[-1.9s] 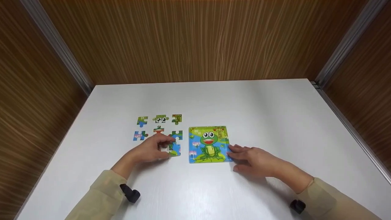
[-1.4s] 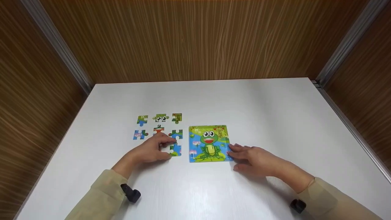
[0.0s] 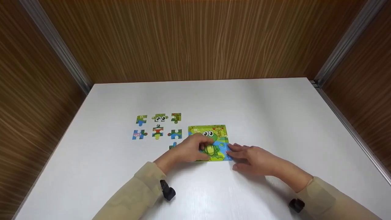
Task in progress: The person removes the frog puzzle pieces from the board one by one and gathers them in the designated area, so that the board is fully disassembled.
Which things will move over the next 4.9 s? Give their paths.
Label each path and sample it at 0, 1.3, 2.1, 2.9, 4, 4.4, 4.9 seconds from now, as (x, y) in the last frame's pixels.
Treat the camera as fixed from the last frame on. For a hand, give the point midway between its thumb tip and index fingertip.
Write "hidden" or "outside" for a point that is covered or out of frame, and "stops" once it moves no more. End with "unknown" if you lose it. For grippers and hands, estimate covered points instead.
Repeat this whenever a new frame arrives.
green puzzle piece with frog belly: hidden (210, 151) (210, 151) (212, 151) (214, 147) (210, 144) (204, 141)

